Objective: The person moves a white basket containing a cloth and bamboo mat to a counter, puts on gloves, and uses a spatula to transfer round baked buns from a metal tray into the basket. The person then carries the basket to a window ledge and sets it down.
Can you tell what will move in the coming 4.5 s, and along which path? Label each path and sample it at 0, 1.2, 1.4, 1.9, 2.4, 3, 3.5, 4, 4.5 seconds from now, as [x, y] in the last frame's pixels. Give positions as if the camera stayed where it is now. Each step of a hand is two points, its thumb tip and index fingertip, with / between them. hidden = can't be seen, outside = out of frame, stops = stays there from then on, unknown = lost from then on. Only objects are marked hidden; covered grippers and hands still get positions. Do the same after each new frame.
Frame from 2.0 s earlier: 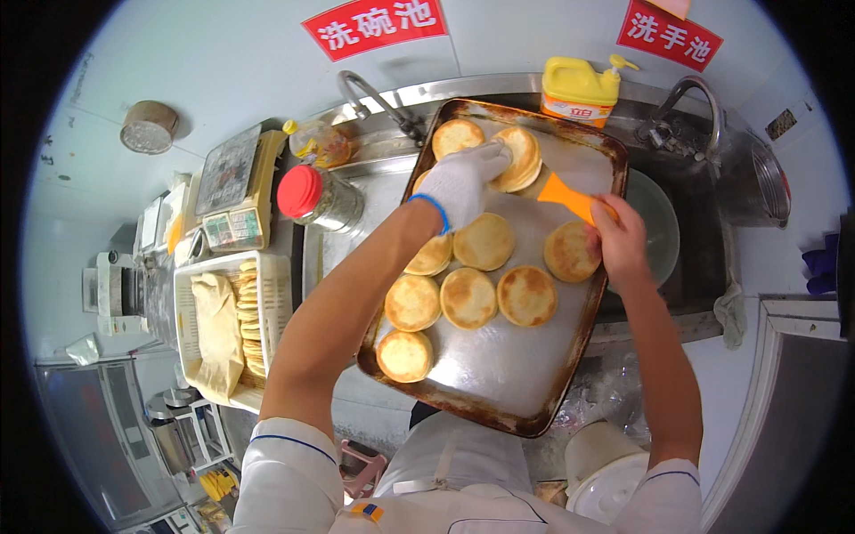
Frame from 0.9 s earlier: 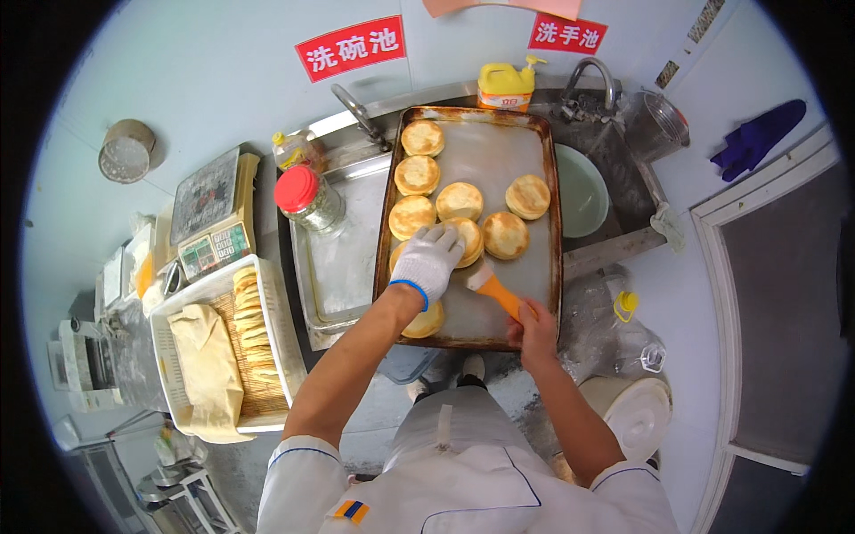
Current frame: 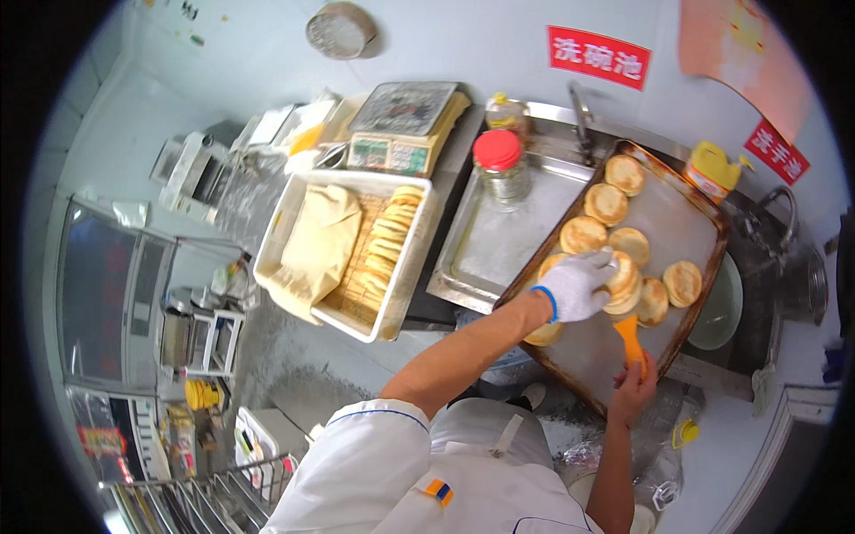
orange-handled metal spatula: [628, 334] [387, 360] [383, 355] [397, 369] [530, 361] [662, 376] [674, 346] [668, 270] [671, 307]
stack of round baked buns: [617, 282] [355, 305] [363, 301] [366, 308] stops
stack of round baked buns: [683, 283] [683, 283] [683, 283] [683, 283] [683, 283] [683, 283] [656, 297] [640, 239] [628, 249]
left hand: [602, 295]/[612, 265] [363, 289]/[373, 279] [369, 289]/[376, 278] [370, 292]/[376, 282] [380, 222]/[396, 226] [671, 289]/[672, 253] [663, 307]/[663, 280] [650, 261]/[649, 222] [631, 263]/[628, 228]
right hand: [636, 361]/[639, 351] [422, 374]/[409, 380] [419, 374]/[408, 378] [430, 397]/[422, 393] [555, 416]/[548, 401] [675, 406]/[673, 402] [687, 373]/[684, 370] [695, 296]/[689, 292] [695, 324]/[689, 322]

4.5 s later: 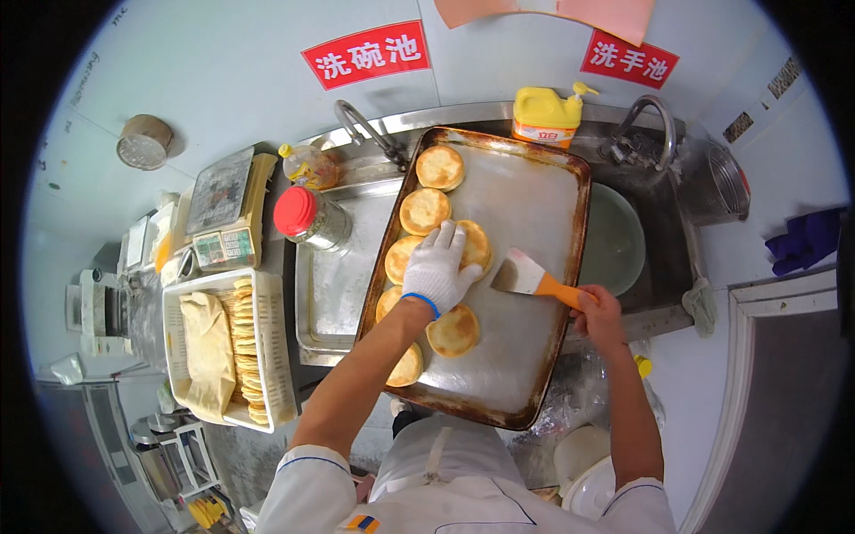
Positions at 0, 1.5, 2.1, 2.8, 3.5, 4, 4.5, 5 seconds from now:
orange-handled metal spatula: [545, 284] [221, 277] [263, 270] [315, 275] [507, 200] [491, 187] [443, 380] [472, 380]
stack of round baked buns: [465, 250] [245, 295] [245, 293] [225, 298] stops
stack of round baked buns: [440, 168] [440, 168] [440, 168] [440, 168] [442, 168] [443, 154] [396, 356] [401, 359]
left hand: [472, 265]/[457, 228] [247, 312]/[223, 290] [240, 305]/[227, 285] [220, 322]/[197, 297] [446, 187]/[436, 160] [448, 191]/[436, 151] [390, 391]/[388, 353] [397, 384]/[389, 349]
right hand: [580, 292]/[575, 290] [233, 279]/[230, 265] [279, 286]/[285, 270] [346, 301]/[349, 293] [543, 208]/[538, 212] [525, 204]/[520, 199] [478, 404]/[478, 393] [507, 395]/[507, 387]

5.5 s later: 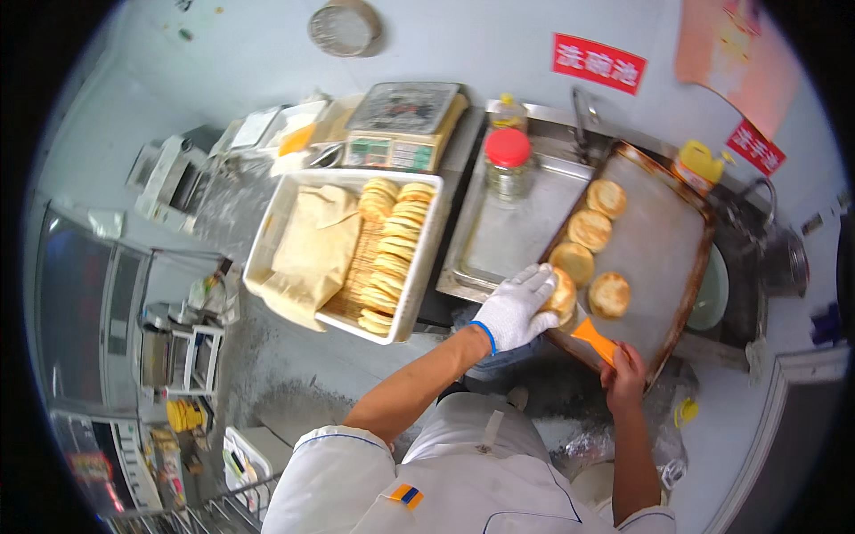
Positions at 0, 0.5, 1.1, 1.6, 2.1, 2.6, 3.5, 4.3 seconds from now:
orange-handled metal spatula: [590, 335] [389, 266] [379, 257] [382, 261] [381, 262] [594, 323] [597, 291] [593, 299]
stack of round baked buns: [556, 295] [353, 230] [366, 227] [380, 231] [368, 225] stops
stack of round baked buns: [609, 295] [609, 295] [609, 295] [609, 295] [609, 295] [609, 295] [574, 257] [569, 257]
left hand: [549, 316]/[548, 276] [375, 228]/[369, 223] [366, 209]/[362, 205] [387, 217]/[378, 208] [349, 210]/[358, 212] [435, 263]/[438, 221] [580, 291]/[581, 240] [564, 283]/[557, 237]
right hand: [617, 345]/[610, 340] [425, 269]/[416, 278] [413, 251]/[405, 266] [418, 260]/[411, 275] [417, 267]/[410, 277] [623, 364]/[616, 357] [631, 312]/[624, 306] [619, 309]/[612, 303]

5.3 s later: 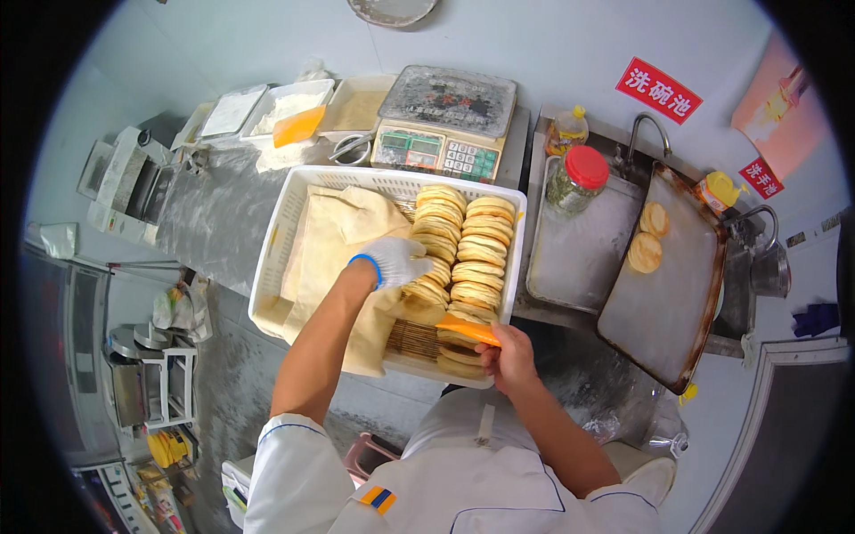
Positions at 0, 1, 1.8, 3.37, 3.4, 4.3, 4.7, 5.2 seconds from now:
orange-handled metal spatula: [452, 324] [459, 342] [681, 305] [674, 258] [674, 260] [439, 374] [455, 388] [514, 364]
stack of round baked buns: [644, 252] [644, 252] [644, 252] [667, 224] [667, 224] [415, 336] stops
left hand: [431, 268]/[420, 252] [417, 296]/[392, 262] [648, 282]/[647, 244] [669, 246]/[662, 209] [667, 249]/[661, 211] [433, 332]/[424, 318] [390, 305]/[390, 285] [394, 351]/[388, 325]
right hand: [495, 321]/[483, 335] [513, 347]/[500, 351] [701, 323]/[694, 320] [693, 274]/[686, 268] [692, 277]/[685, 270] [490, 376]/[476, 385] [510, 394]/[495, 399] [576, 381]/[555, 380]

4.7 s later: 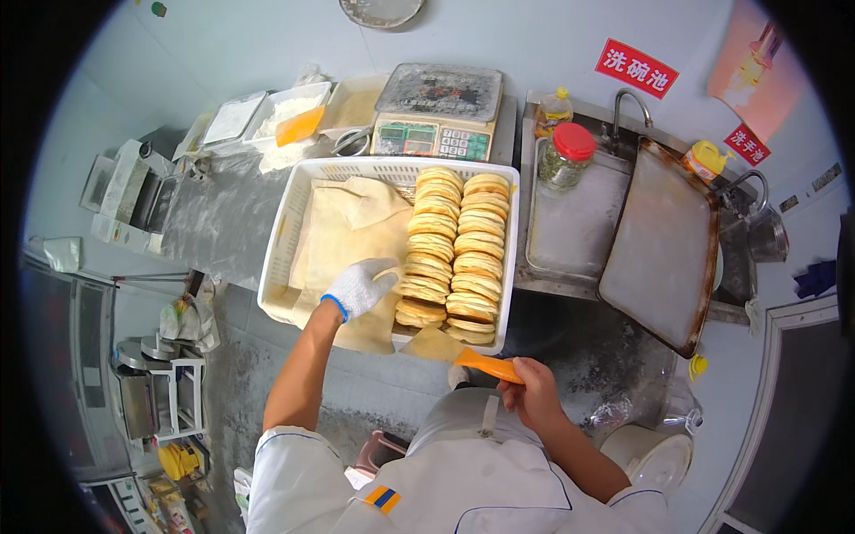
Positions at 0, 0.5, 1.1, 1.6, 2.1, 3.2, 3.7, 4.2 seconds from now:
orange-handled metal spatula: [464, 356] [523, 327] [572, 294] [553, 284] [539, 287] [470, 348] outside outside
left hand: [396, 279]/[395, 262] [402, 324]/[395, 300] [428, 306]/[384, 284] [433, 301]/[387, 280] [430, 304]/[390, 271] [450, 445]/[425, 446] outside outside
right hand: [518, 358]/[505, 366] [583, 338]/[562, 340] [615, 297]/[596, 303] [602, 289]/[583, 293] [595, 286]/[576, 289] [530, 316]/[509, 308] outside outside

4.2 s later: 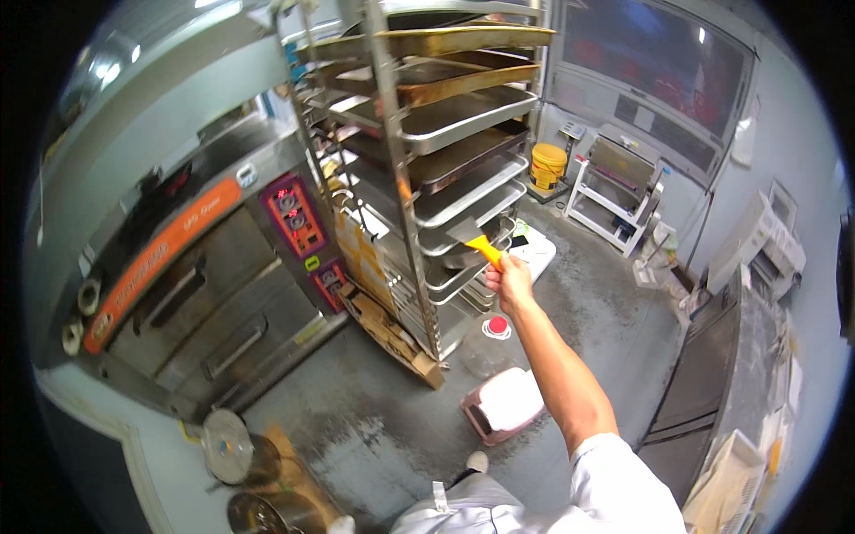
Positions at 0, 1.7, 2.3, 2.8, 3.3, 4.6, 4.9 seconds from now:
orange-handled metal spatula: [480, 243] [447, 235] [447, 235] [447, 235] hidden hidden hidden
white plastic basket with cloth and bamboo mat: [728, 487] [728, 487] [728, 487] [728, 487] [728, 487] [728, 487] [705, 514]
left hand: [355, 524]/[351, 518] [227, 269]/[248, 244] [256, 311]/[264, 308] [273, 307]/[281, 307] [300, 358]/[307, 357] [658, 533]/[653, 531] outside
right hand: [504, 253]/[496, 257] [247, 199]/[250, 196] outside outside [262, 190]/[257, 172] outside outside

